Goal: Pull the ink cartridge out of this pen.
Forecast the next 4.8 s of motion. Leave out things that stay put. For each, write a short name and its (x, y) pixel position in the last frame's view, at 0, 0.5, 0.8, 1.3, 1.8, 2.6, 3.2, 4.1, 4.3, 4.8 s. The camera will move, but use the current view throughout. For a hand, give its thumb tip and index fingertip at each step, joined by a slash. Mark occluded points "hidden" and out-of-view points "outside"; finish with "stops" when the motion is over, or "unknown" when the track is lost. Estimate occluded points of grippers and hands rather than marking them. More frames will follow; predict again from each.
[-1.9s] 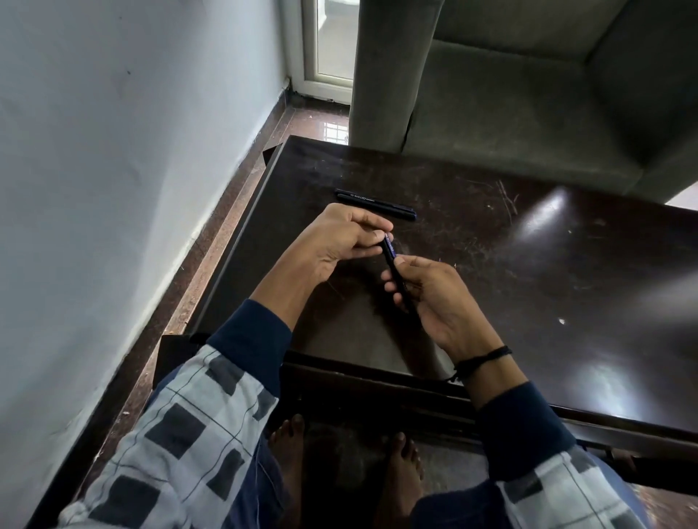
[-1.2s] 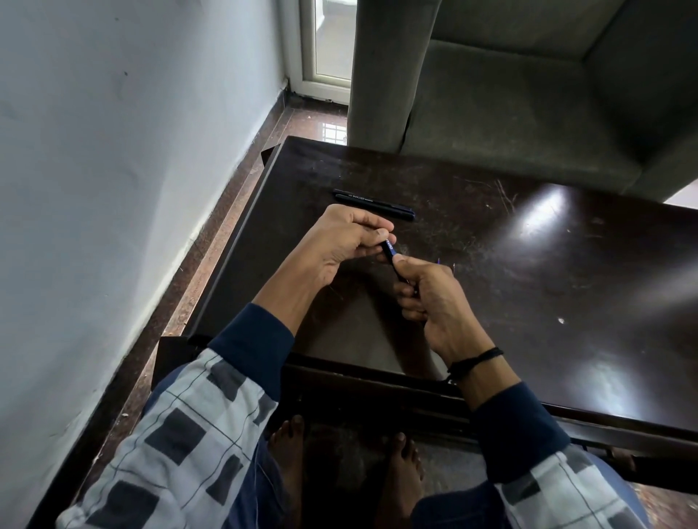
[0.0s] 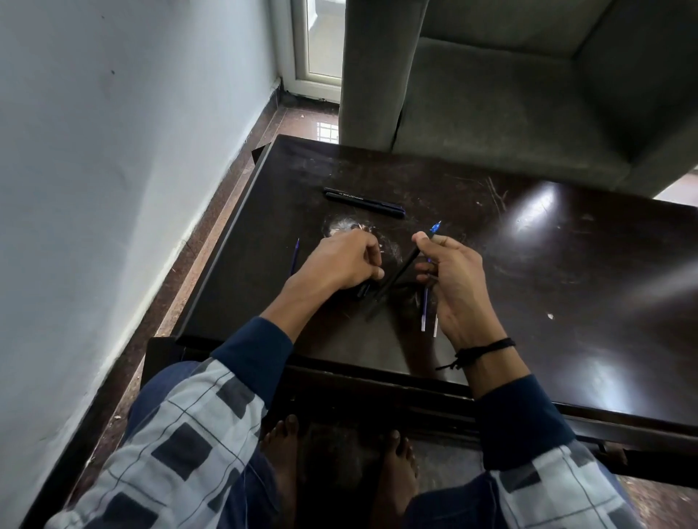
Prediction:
black pen barrel: (400, 270) (383, 226) (367, 219) (370, 218) (367, 219) stops
blue and black pen tip section: (433, 231) (438, 237) (393, 246) hidden hidden hidden hidden hidden hidden hidden
left hand: (382, 272)/(378, 263) (388, 229)/(383, 229) (376, 219)/(372, 201) (385, 226)/(385, 219) (378, 219)/(378, 215) stops
right hand: (416, 237)/(416, 240) (419, 234)/(418, 229) (395, 249)/(392, 248) (399, 245)/(398, 246) (401, 233)/(398, 237) (392, 243)/(402, 238) (392, 242)/(401, 238) (398, 240)/(395, 243) (393, 246)/(396, 243) (393, 245)/(398, 243)

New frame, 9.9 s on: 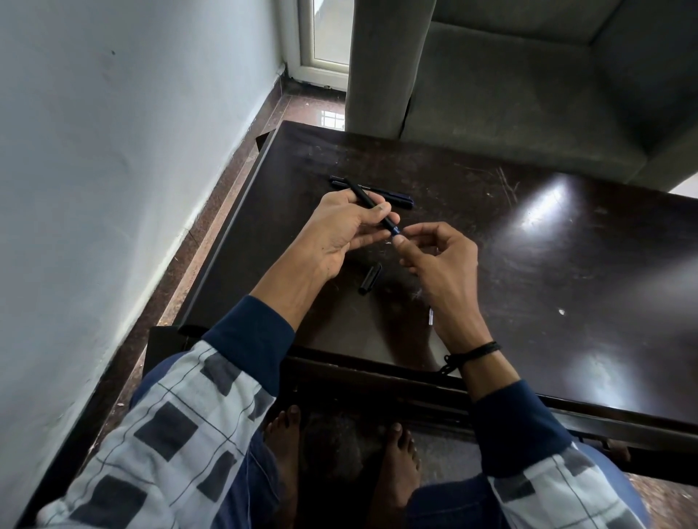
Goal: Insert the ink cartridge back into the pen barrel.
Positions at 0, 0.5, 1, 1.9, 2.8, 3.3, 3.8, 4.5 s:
black pen barrel: (372, 206) (372, 206) (373, 207) (338, 184) (354, 192) (363, 197) (358, 193) (356, 193)
blue and black pen tip section: (398, 235) hidden hidden (401, 256) (403, 285) stops
blue ink cartridge: hidden hidden hidden (382, 215) (395, 220) (406, 227) (408, 219) (416, 212)
left hand: (384, 211)/(387, 204) (386, 212)/(387, 204) (385, 210)/(387, 205) (356, 186)/(353, 183) (369, 192)/(368, 190) (379, 196)/(380, 193) (372, 190)/(373, 190) (373, 190)/(370, 188)
right hand: (397, 234)/(404, 232) (396, 237)/(403, 232) (400, 237)/(404, 233) (397, 259)/(400, 254) (388, 250)/(398, 239) (403, 233)/(403, 222) (414, 223)/(414, 218) (422, 217)/(426, 207)

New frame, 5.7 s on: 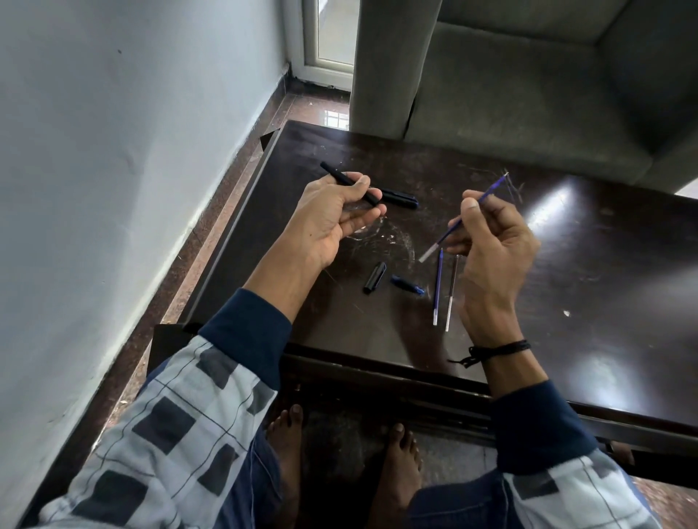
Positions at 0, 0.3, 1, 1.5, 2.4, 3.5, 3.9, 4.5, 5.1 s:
black pen barrel: (350, 183) (348, 182) (348, 182) (333, 172) (301, 155) (360, 178) (369, 187) (342, 170) (348, 174)
blue ink cartridge: (464, 217) (461, 253) (450, 292) stops
blue ink cartridge: hidden hidden hidden hidden (303, 265) hidden hidden (383, 218) (391, 227)
left hand: (369, 185)/(367, 183) (367, 183)/(365, 181) (368, 184)/(366, 182) (353, 173)/(350, 171) (320, 153)/(315, 151) (377, 183)/(377, 180) (386, 198)/(384, 190) (362, 180)/(358, 175) (367, 181)/(364, 177)
right hand: (470, 203)/(464, 197) (457, 232)/(459, 238) (466, 266)/(472, 271) (428, 254)/(430, 253) (311, 305)/(291, 293) (396, 218)/(392, 212) (393, 223)/(396, 219) (388, 225)/(388, 223) (381, 226)/(384, 221)

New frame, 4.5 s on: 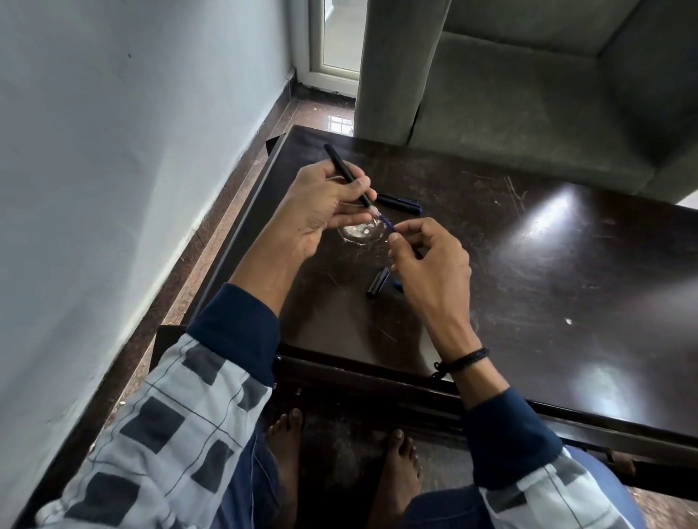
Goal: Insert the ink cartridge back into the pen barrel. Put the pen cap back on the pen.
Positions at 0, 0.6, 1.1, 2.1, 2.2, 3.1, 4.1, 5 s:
black pen barrel: (348, 176) (354, 179) (370, 191) (363, 187) (364, 187) (370, 193) stops
left hand: (367, 185)/(363, 180) (373, 186)/(370, 183) (390, 196)/(386, 194) (382, 192)/(381, 190) (381, 192)/(382, 190) (387, 199)/(386, 197) stops
right hand: (392, 230)/(392, 228) (385, 231)/(389, 226) (388, 232)/(387, 234) (387, 226)/(389, 240) stops

